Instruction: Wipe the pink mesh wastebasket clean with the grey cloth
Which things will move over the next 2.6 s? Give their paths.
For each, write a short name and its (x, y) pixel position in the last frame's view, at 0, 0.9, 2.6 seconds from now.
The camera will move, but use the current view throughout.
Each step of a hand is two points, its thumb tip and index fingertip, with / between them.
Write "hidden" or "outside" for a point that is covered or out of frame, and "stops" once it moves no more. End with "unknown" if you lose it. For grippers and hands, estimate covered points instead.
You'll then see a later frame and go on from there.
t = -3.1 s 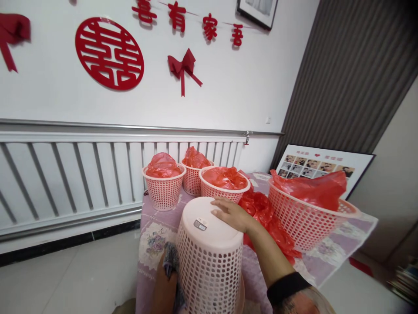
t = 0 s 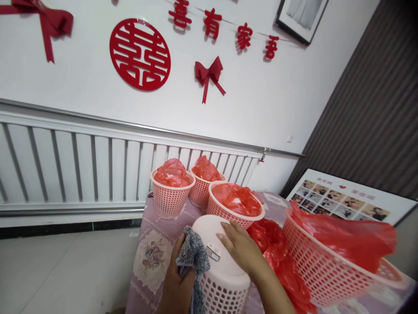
grey cloth: (194, 260) (192, 252) (205, 220)
left hand: (188, 267)/(181, 238) (187, 257)/(185, 231) (199, 224)/(209, 211)

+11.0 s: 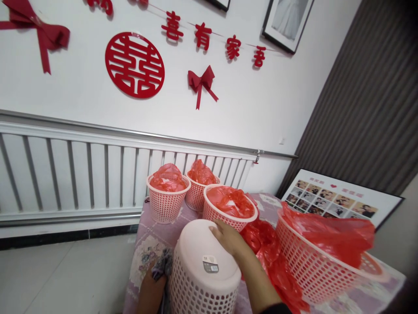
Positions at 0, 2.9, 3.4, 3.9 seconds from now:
grey cloth: (163, 269) hidden hidden (171, 273)

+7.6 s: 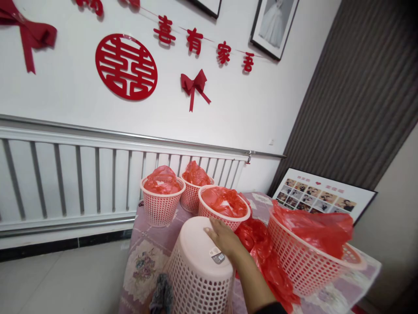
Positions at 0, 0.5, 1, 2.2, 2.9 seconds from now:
grey cloth: hidden (174, 260) (164, 273) (163, 284) (160, 271)

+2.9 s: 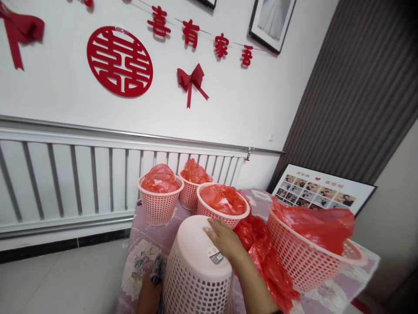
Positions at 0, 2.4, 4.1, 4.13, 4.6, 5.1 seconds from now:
grey cloth: (159, 270) (169, 281) hidden hidden (158, 277) (161, 266)
left hand: (158, 279)/(158, 264) (168, 292)/(167, 271) unknown

